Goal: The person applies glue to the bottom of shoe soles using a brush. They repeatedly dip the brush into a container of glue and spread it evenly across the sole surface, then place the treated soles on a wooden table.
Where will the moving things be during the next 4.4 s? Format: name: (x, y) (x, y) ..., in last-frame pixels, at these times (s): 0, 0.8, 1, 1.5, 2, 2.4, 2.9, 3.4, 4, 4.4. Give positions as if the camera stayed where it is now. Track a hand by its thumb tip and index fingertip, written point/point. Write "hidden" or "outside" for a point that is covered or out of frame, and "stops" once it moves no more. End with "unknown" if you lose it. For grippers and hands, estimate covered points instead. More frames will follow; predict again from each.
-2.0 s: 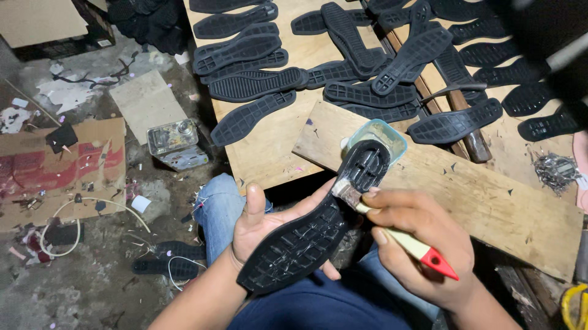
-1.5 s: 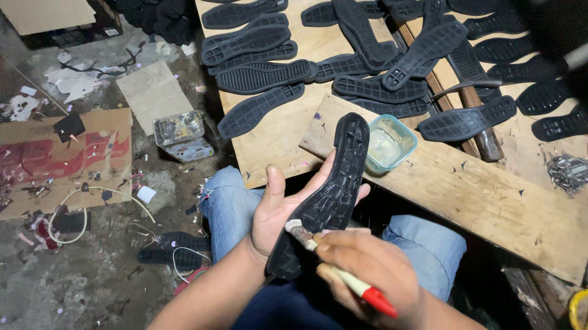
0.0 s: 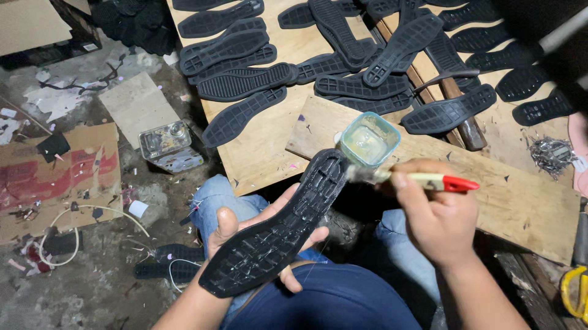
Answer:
black rubber shoe sole: (280, 229) (285, 216) (289, 196) (302, 179) (302, 163) (288, 147) (280, 190) (290, 208) (271, 188) (257, 204)
glue brush with red-tipped handle: (413, 181) (323, 254) (340, 222) (337, 235) (326, 254) (331, 256) (350, 252) (419, 192) (390, 207) (376, 140)
left hand: (220, 207)/(302, 188) (240, 194)/(299, 169) (238, 168)/(299, 144) (256, 147)/(309, 126) (249, 131)/(300, 107) (226, 125)/(285, 89) (230, 159)/(289, 136) (231, 172)/(309, 159) (233, 158)/(272, 138) (221, 171)/(275, 156)
right hand: (404, 181)/(404, 174) (317, 244)/(320, 232) (314, 243)/(316, 230) (317, 242)/(320, 224) (318, 272)/(316, 256) (330, 273)/(327, 261) (348, 252)/(346, 236) (395, 200)/(398, 188) (378, 205)/(383, 191) (368, 148)/(374, 140)

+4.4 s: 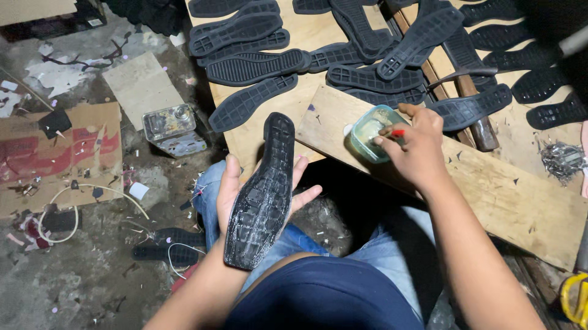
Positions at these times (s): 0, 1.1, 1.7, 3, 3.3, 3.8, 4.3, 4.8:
black rubber shoe sole: (264, 192) (302, 170) (300, 198) (281, 228) (280, 226) (286, 235) (299, 194) (290, 189)
glue brush with red-tipped handle: (386, 135) (374, 224) (438, 190) (437, 189) (448, 181) (408, 199) (380, 187) (423, 204)
left hand: (228, 157)/(284, 145) (251, 136)/(326, 128) (268, 170)/(332, 163) (261, 197)/(324, 193) (257, 197)/(318, 188) (271, 207)/(328, 195) (272, 159)/(315, 141) (252, 153)/(312, 135)
right hand: (378, 143)/(384, 135) (357, 237)/(362, 223) (406, 195)/(413, 182) (427, 197)/(433, 180) (432, 191)/(441, 175) (409, 202)/(418, 186) (362, 201)/(370, 188) (407, 205)/(398, 191)

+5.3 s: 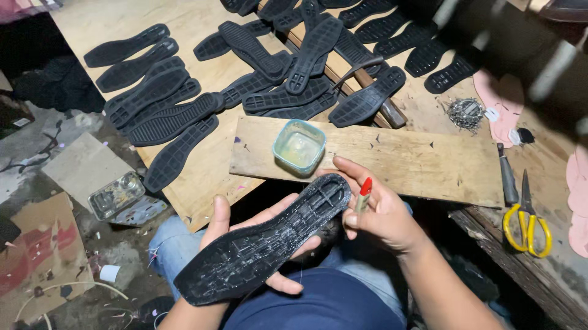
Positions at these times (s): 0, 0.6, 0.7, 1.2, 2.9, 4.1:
black rubber shoe sole: (265, 244) (284, 246) (285, 241) (240, 189) (207, 20) (207, 20)
glue brush with red-tipped handle: (361, 202) (375, 237) (364, 220) (377, 122) hidden (378, 139)
left hand: (216, 193)/(301, 198) (205, 201)/(277, 212) (190, 214)/(270, 221) (159, 177)/(222, 151) outside (270, 160)/(260, 140)
right hand: (348, 217)/(335, 161) (369, 249)/(340, 202) (365, 227)/(337, 182) (359, 128)/(355, 113) (379, 165)/(379, 154) (356, 142)/(359, 132)

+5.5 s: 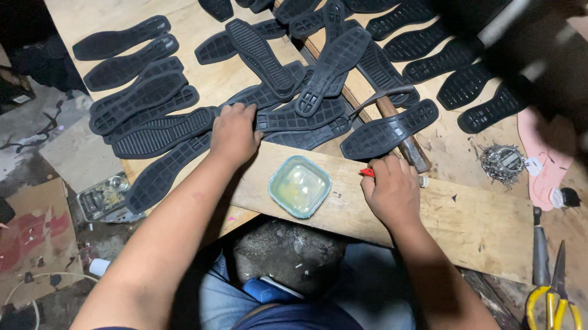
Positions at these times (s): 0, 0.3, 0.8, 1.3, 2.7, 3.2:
glue brush with red-tipped handle: (393, 177) (395, 177) (396, 178) (396, 176) (367, 179) hidden
black rubber shoe sole: (299, 116) (290, 118) (260, 133) (255, 132) (255, 132) hidden
left hand: (261, 135)/(255, 109) (259, 143)/(247, 119) (233, 167)/(221, 140) (229, 194)/(217, 165) outside outside
right hand: (367, 176)/(372, 166) (369, 175)/(373, 166) (370, 175)/(373, 167) (369, 175)/(374, 167) (339, 221)/(333, 211) (238, 260)/(237, 255)

